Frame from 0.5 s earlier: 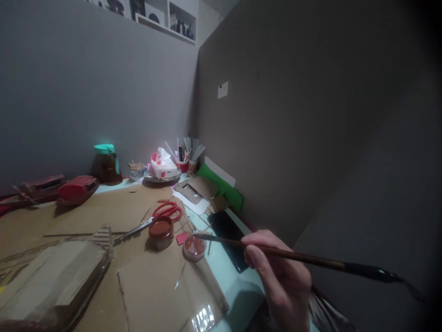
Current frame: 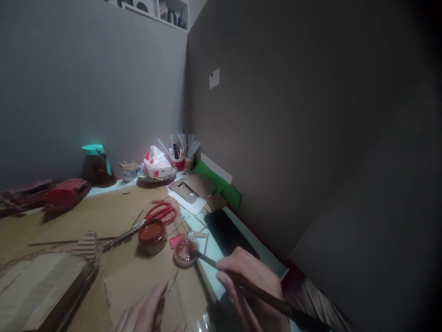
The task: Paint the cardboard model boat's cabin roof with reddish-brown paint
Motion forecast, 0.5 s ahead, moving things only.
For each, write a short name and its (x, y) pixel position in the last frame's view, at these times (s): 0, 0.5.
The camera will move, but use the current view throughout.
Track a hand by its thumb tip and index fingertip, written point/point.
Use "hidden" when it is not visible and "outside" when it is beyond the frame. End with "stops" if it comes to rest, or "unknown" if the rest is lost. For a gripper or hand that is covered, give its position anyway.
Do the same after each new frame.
shallow round paint dish: (186, 252) (177, 266)
right hand: (224, 274)/(218, 280) (229, 288)/(224, 298)

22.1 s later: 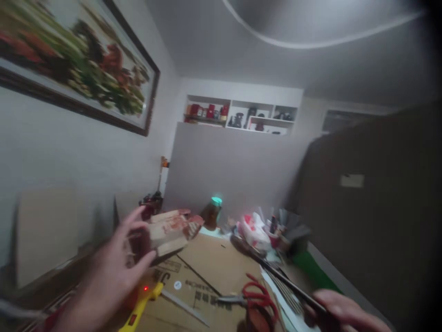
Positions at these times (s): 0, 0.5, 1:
cardboard model boat: (168, 234) (111, 220) (178, 270)
left hand: (153, 243)/(141, 209) (113, 225)/(75, 199) (156, 266)/(159, 222)

